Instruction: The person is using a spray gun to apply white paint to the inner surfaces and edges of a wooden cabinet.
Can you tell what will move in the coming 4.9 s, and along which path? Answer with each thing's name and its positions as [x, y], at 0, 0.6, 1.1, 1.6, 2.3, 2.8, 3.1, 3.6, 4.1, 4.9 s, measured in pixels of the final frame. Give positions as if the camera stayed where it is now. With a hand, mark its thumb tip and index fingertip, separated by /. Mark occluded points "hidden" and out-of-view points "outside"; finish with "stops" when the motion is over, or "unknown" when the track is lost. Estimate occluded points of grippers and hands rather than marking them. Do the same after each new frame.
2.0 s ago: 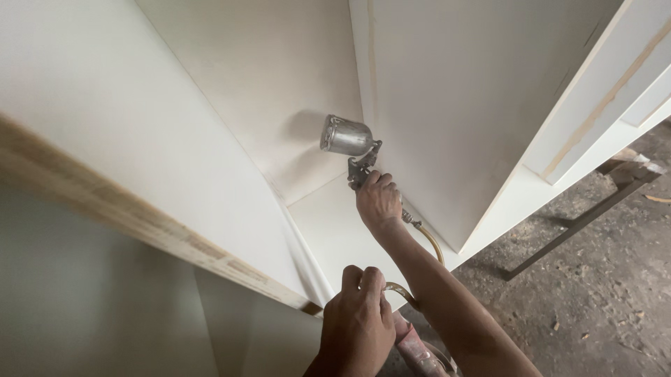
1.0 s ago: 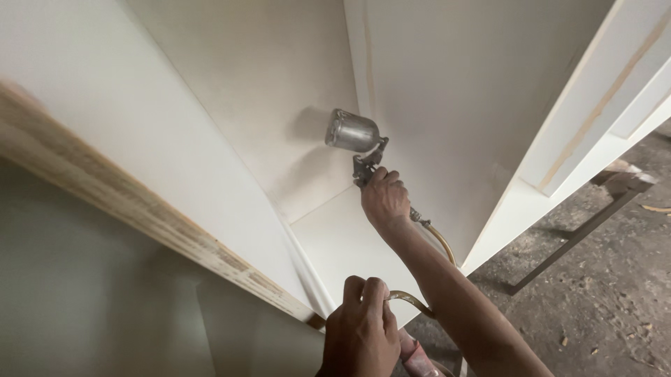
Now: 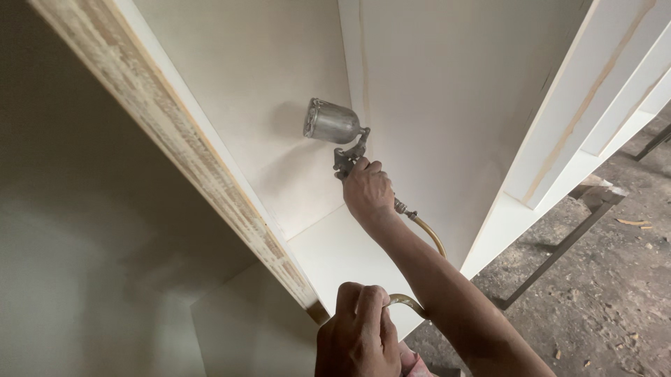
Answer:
metal spray gun with paint cup: [344, 140] [337, 103] [352, 99] [381, 75] [459, 188] [363, 145] [338, 140] [321, 157] [268, 110] [285, 120]
yellow air hose: [409, 302] [413, 299] [420, 288] [434, 284] [469, 336] [461, 360] [418, 296] [440, 296] [394, 280] [390, 263]
left hand: [385, 313]/[382, 303] [396, 311]/[394, 302] [391, 302]/[391, 295] [414, 313]/[402, 310] [455, 235]/[431, 210] [384, 209]/[379, 215] [356, 207]/[359, 222] [323, 198]/[327, 203] [260, 136]/[278, 143] [279, 143]/[291, 160]
right hand: [339, 175]/[366, 172] [333, 146]/[364, 145] [346, 140]/[374, 138] [372, 116]/[385, 123] [469, 270]/[463, 228] outside/[405, 376] [442, 360]/[443, 358] [532, 298]/[533, 291] [469, 278]/[462, 266] [453, 247]/[449, 236]

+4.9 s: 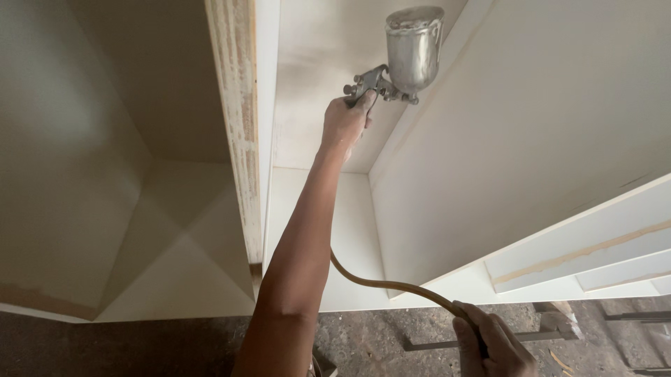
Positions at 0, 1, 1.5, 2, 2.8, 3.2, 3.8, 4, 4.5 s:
metal spray gun with paint cup: [396, 75] [407, 29] outside [410, 31] outside outside outside outside outside
yellow air hose: [386, 284] [393, 268] [402, 250] [397, 264] [422, 231] [426, 218] [417, 239] [409, 247] [415, 228]
left hand: [372, 93]/[369, 118] [383, 47]/[380, 74] outside/[390, 19] [380, 50]/[374, 79] outside outside outside/[403, 20] [393, 17]/[390, 46] outside
right hand: [461, 319]/[463, 305] [464, 307]/[469, 295] [473, 297]/[478, 286] [469, 297]/[474, 288] [501, 280]/[506, 271] [510, 282]/[515, 273] [498, 282]/[505, 273] [494, 281]/[500, 276] [504, 282]/[508, 274]

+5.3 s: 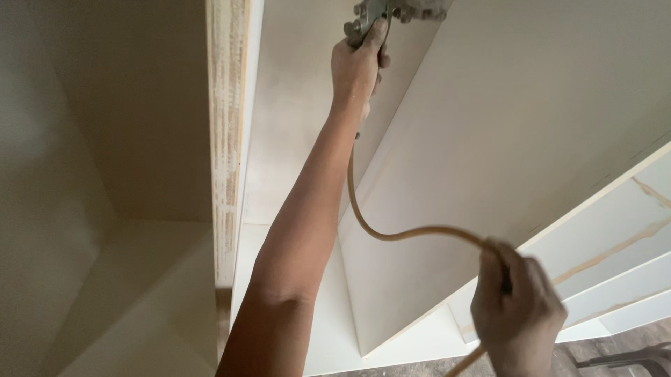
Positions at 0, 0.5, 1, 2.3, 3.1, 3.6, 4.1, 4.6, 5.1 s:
metal spray gun with paint cup: [393, 10] [373, 36] outside [334, 174] [348, 151] [333, 179] [328, 201] [337, 181] [327, 203]
yellow air hose: [404, 236] [406, 240] [419, 226] [341, 329] [354, 317] [346, 333] [343, 342] [349, 342] [343, 345]
left hand: [384, 22]/[386, 49] [363, 61]/[367, 82] [392, 8]/[399, 38] [319, 189]/[321, 203] [332, 168]/[336, 178] [320, 196]/[323, 209] [315, 216]/[316, 229] [323, 197]/[327, 209] [315, 218]/[318, 231]
right hand: [490, 253]/[495, 248] [481, 228]/[487, 224] [511, 237]/[517, 235] [407, 311]/[412, 303] [432, 313]/[438, 306] [418, 325]/[423, 313] [411, 331]/[416, 323] [425, 334]/[432, 328] [410, 339]/[415, 332]

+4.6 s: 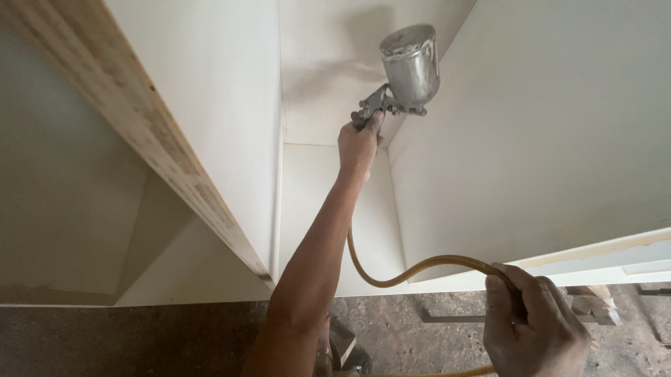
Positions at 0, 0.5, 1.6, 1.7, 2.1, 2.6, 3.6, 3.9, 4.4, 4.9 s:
metal spray gun with paint cup: [396, 92] [383, 121] [373, 136] [374, 128] [376, 144] [382, 190] [319, 217] [312, 230] [412, 169] [391, 137]
yellow air hose: [405, 275] [398, 278] [388, 281] [387, 281] [385, 277] [377, 303] outside outside [292, 305] outside
left hand: [379, 113]/[383, 127] [368, 138]/[371, 153] [360, 151]/[360, 165] [359, 144]/[360, 159] [358, 155]/[355, 169] [362, 198]/[357, 208] [319, 283]/[291, 244] [315, 328]/[262, 296] outside outside
right hand: [496, 277]/[505, 271] [477, 280]/[483, 273] [462, 284]/[467, 277] [465, 285]/[470, 277] [453, 285]/[458, 279] [436, 305]/[441, 297] [328, 321]/[341, 273] [289, 281]/[279, 274] [423, 132]/[409, 123] [379, 187]/[377, 174]

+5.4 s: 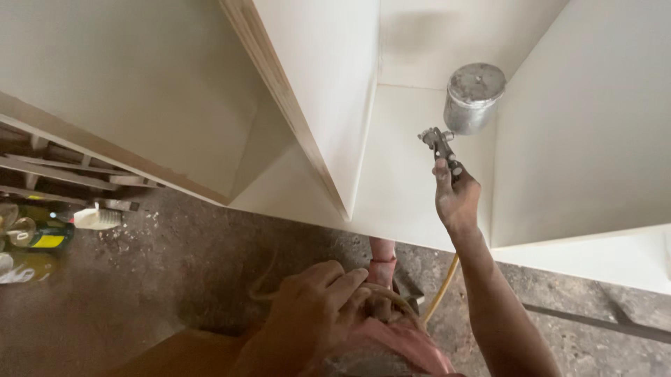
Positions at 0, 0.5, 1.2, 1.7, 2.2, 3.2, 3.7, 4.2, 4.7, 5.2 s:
metal spray gun with paint cup: [457, 124] [449, 102] [456, 143] [489, 142] [478, 107] [448, 103] [505, 98] [477, 99] [422, 105] [428, 99]
yellow air hose: [432, 306] [414, 266] [432, 280] [431, 269] [416, 245] [429, 234] [435, 235] [438, 237] [440, 234] [440, 231]
left hand: [363, 300]/[357, 279] [382, 283]/[380, 258] [390, 249]/[391, 230] [393, 251]/[387, 238] [393, 251]/[390, 233] [404, 244]/[395, 233] [407, 246]/[399, 231] [408, 246]/[398, 236] [405, 237]/[394, 232] [404, 235]/[394, 230]
right hand: [440, 162]/[439, 175] [431, 128]/[435, 144] [435, 177]/[443, 172] [460, 171]/[464, 173] [451, 129]/[456, 147] [428, 128]/[437, 143] [471, 122]/[483, 137] [455, 123]/[461, 139] [416, 131]/[426, 148] [421, 127]/[431, 145]

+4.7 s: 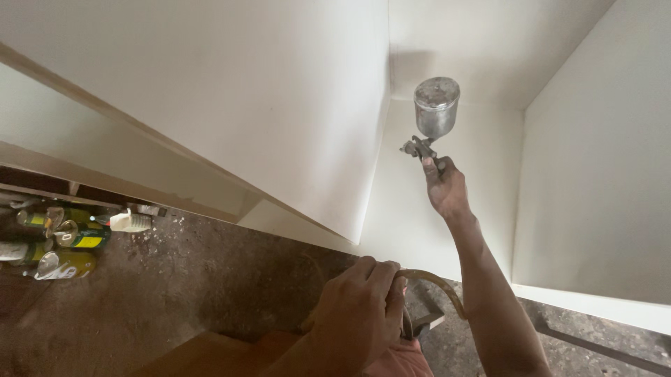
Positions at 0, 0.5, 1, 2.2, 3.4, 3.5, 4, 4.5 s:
metal spray gun with paint cup: [431, 130] [437, 124] [439, 111] [457, 138] [462, 131] [466, 124] [494, 65] outside
yellow air hose: [440, 283] [440, 281] [429, 278] [448, 303] [488, 306] [494, 311] [518, 329] [551, 355]
left hand: [404, 285]/[394, 276] [404, 283]/[394, 275] [401, 283]/[390, 276] [407, 296]/[400, 277] [432, 282]/[419, 267] [434, 285]/[422, 270] [424, 297]/[409, 276] [418, 327]/[403, 299]
right hand: [424, 157]/[435, 172] [429, 154]/[440, 169] [425, 148]/[437, 155] [453, 166]/[442, 182] [462, 144]/[445, 165] [466, 139]/[445, 163] [493, 94]/[457, 124] outside/[476, 36]

